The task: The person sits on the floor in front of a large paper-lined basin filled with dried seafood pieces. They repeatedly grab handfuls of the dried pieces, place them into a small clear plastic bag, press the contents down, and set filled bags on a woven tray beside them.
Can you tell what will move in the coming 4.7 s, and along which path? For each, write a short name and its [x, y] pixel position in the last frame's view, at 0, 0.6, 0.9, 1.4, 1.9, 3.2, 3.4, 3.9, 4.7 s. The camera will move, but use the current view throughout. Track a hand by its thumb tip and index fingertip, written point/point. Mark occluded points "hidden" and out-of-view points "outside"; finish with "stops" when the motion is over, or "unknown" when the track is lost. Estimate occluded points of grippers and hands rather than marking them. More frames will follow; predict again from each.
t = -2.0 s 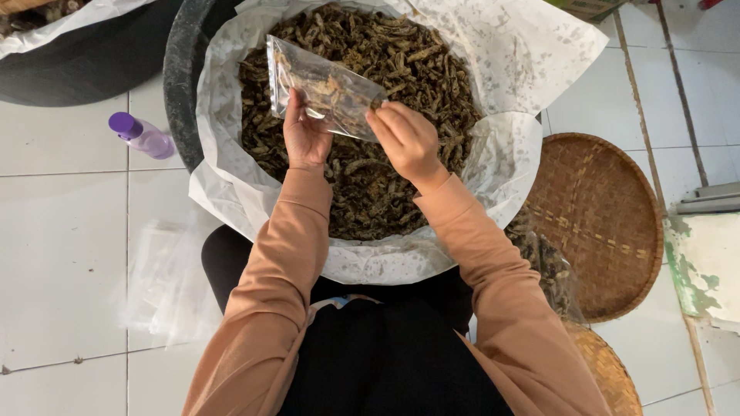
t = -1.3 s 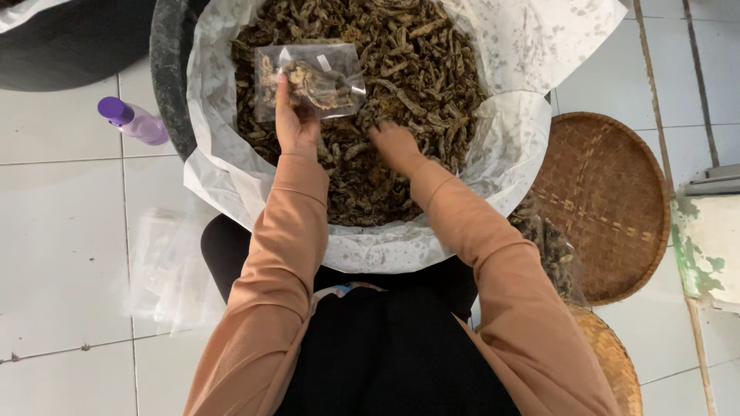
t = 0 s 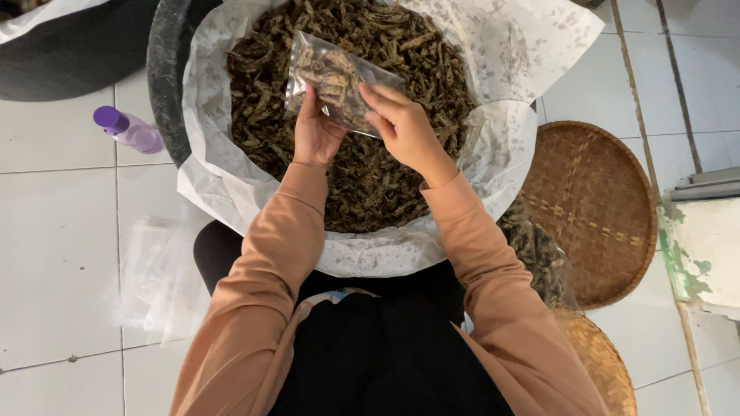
small clear plastic bag: [341, 86] [586, 185] [531, 234] hidden hidden hidden hidden hidden hidden
small clear plastic bag: hidden hidden hidden [119, 131] [380, 153] [329, 99] [335, 68] [401, 109] [332, 97]
left hand: [307, 84]/[334, 78] [122, 187]/[91, 184] [190, 254]/[157, 237] [120, 180]/[114, 189] [364, 171]/[354, 130] [400, 203]/[370, 156] [362, 214]/[366, 139] [399, 92]/[391, 48] [288, 80]/[305, 79]
right hand: [373, 116]/[360, 78] [554, 201]/[601, 192] [531, 225]/[534, 225] [543, 168]/[564, 153] [423, 102]/[463, 64] [369, 177]/[363, 168] [374, 157]/[354, 120] [388, 130]/[404, 69] [396, 201]/[430, 172]

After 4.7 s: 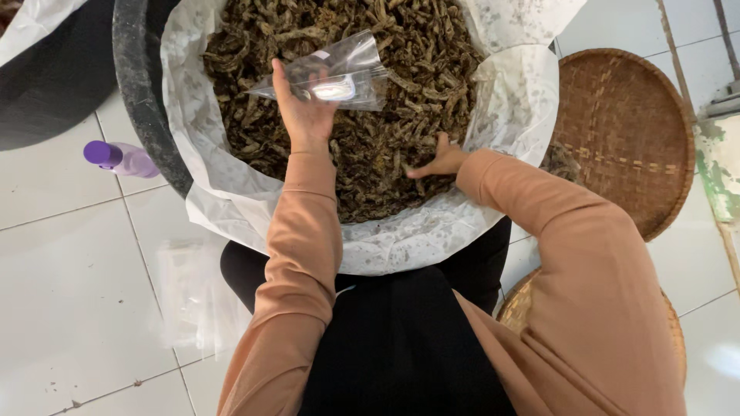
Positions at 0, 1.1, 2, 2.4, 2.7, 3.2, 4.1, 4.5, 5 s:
handful of dried seafood pieces: hidden [443, 16] [385, 37] [379, 29] [378, 20] [365, 54] [363, 86] [352, 73] [334, 75]
left hand: [275, 70]/[292, 63] [268, 81]/[300, 73] [271, 92]/[310, 68] [265, 103]/[303, 71] [266, 97]/[300, 71] [263, 103]/[293, 74] [261, 94]/[308, 52] [252, 105]/[288, 73] [258, 96]/[297, 60]
right hand: [412, 175]/[442, 135] [435, 38]/outside [377, 69]/[383, 17] [383, 59]/outside [372, 42]/outside [375, 60]/outside [382, 76]/[374, 67] [398, 54]/[393, 63] [344, 90]/[344, 83]

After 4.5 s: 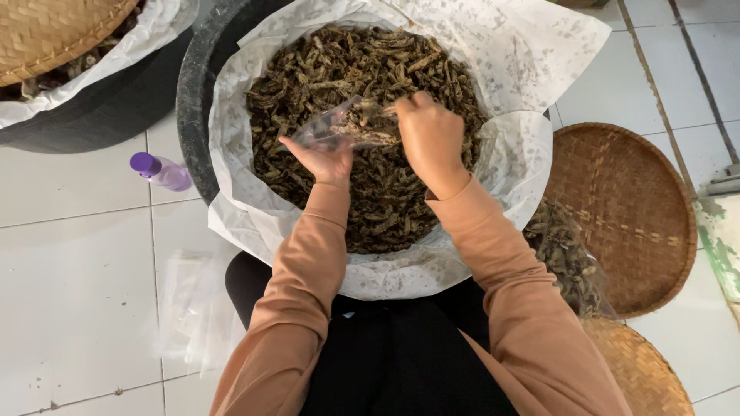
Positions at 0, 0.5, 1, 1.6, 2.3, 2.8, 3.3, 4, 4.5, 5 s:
small clear plastic bag: [345, 126] [343, 125] [339, 112] [340, 111] [324, 115] [321, 116] [316, 114] [331, 111] [312, 105] [315, 109]
handful of dried seafood pieces: [370, 121] [355, 121] [352, 113] [339, 123] [330, 127] [328, 124] [323, 121] hidden hidden hidden
left hand: [281, 139]/[315, 118] [287, 132]/[325, 107] [308, 115]/[321, 98] [304, 109]/[329, 96] [294, 113]/[308, 106] [295, 116]/[307, 108] [284, 120]/[300, 110] [316, 116]/[332, 103] [279, 117]/[305, 96] [285, 108]/[311, 92]
right hand: [410, 108]/[406, 115] [361, 131]/[361, 125] [375, 146]/[369, 136] [354, 156]/[358, 137] [383, 150]/[396, 108] [401, 139]/[396, 117] [378, 126]/[374, 105] [360, 120]/[368, 105] [350, 130]/[346, 116] [350, 140]/[351, 137]

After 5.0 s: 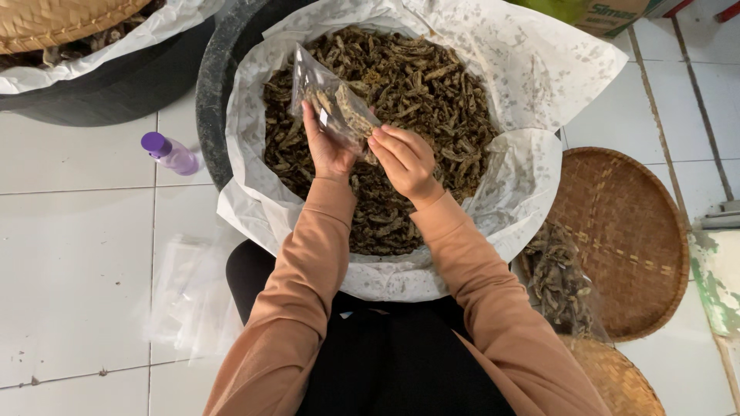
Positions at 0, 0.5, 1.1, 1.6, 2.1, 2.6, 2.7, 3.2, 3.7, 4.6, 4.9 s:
small clear plastic bag: [335, 106] [343, 102] [361, 109] [589, 181] [545, 239] hidden hidden hidden hidden hidden hidden
small clear plastic bag: hidden hidden hidden hidden hidden [196, 272] [195, 282] [149, 167] [369, 121] [414, 126] [322, 113]
left hand: [304, 103]/[332, 90] [317, 99]/[341, 88] [339, 106]/[364, 99] [342, 168]/[318, 144] [209, 262]/[187, 251] [174, 250]/[177, 245] [169, 260]/[174, 253] [157, 189]/[148, 183] [419, 218]/[387, 180] [389, 115]/[373, 60] [277, 99]/[262, 101]
right hand: [370, 140]/[371, 137] [369, 135]/[365, 134] [385, 140]/[370, 99] [556, 204]/[603, 183] [539, 217]/[546, 215] [604, 212]/[632, 204] [600, 195]/[630, 185] [482, 150]/[490, 129] [400, 193]/[401, 182] [397, 145]/[403, 108] [406, 147]/[403, 129]

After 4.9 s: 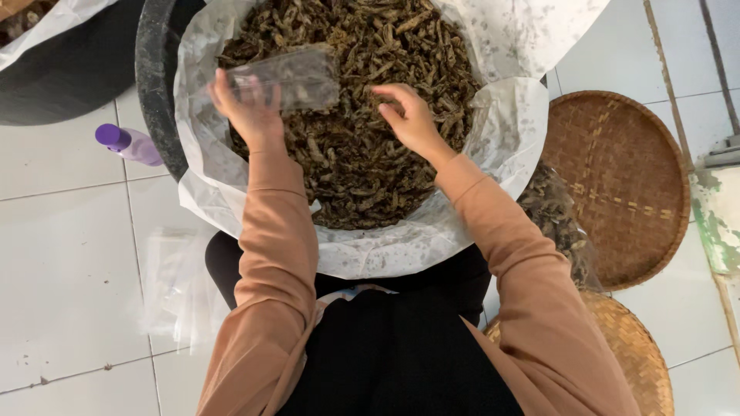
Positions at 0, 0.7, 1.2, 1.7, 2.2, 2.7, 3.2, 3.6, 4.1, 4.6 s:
small clear plastic bag: [281, 81] [307, 85] [324, 80] [331, 92] [326, 66] [275, 58] [293, 66] [308, 72] [317, 79] [317, 72]
handful of dried seafood pieces: hidden hidden [416, 96] [349, 48] [342, 49] [280, 67] [294, 82] [306, 86] hidden hidden
handful of dried seafood pieces: hidden hidden hidden hidden hidden hidden hidden [394, 95] [350, 26] [377, 7]
left hand: [224, 70]/[215, 74] [253, 88]/[269, 81] [271, 87]/[295, 82] [287, 91]/[308, 85] [279, 94]/[299, 77] [234, 92]/[258, 66] [241, 86]/[269, 61] [255, 95]/[276, 72] [272, 103]/[295, 83] [266, 103]/[286, 84]
right hand: [378, 109]/[373, 89] [397, 215]/[370, 205] [403, 110]/[407, 91] [357, 72]/[332, 42] [364, 55]/[356, 9] [337, 185]/[311, 145] [376, 188]/[362, 187] [384, 113]/[389, 91] [328, 46]/[348, 23] [387, 1]/outside

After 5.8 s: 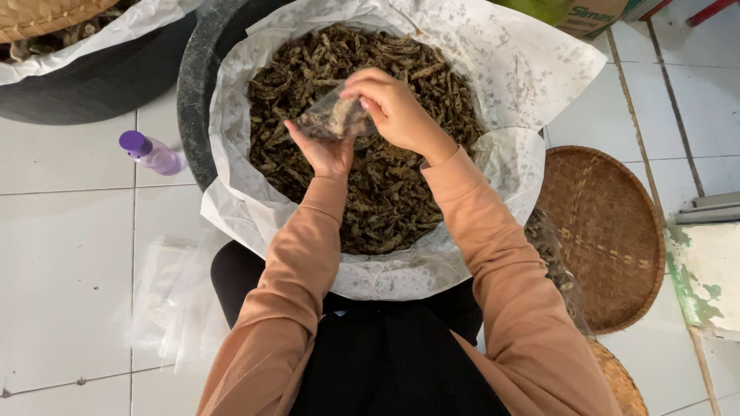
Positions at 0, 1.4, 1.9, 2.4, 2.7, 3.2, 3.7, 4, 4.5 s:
small clear plastic bag: [335, 116] [307, 104] [376, 123] [480, 153] [624, 214] [588, 313] stops
small clear plastic bag: hidden hidden hidden hidden hidden hidden hidden [173, 274] [382, 143]
left hand: [288, 124]/[321, 104] [270, 110]/[284, 97] [337, 114]/[355, 108] [438, 153]/[451, 154] [265, 182]/[249, 164] [197, 285]/[171, 271] [199, 273]/[195, 265] [175, 239]/[181, 229] [357, 165]/[363, 161]
right hand: [354, 102]/[342, 98] [357, 187]/[353, 181] [402, 125]/[393, 114] [481, 193]/[504, 159] [581, 223]/[619, 220] [594, 299]/[603, 302] [619, 301]/[630, 299] [566, 195]/[571, 187] [460, 136]/[492, 105]

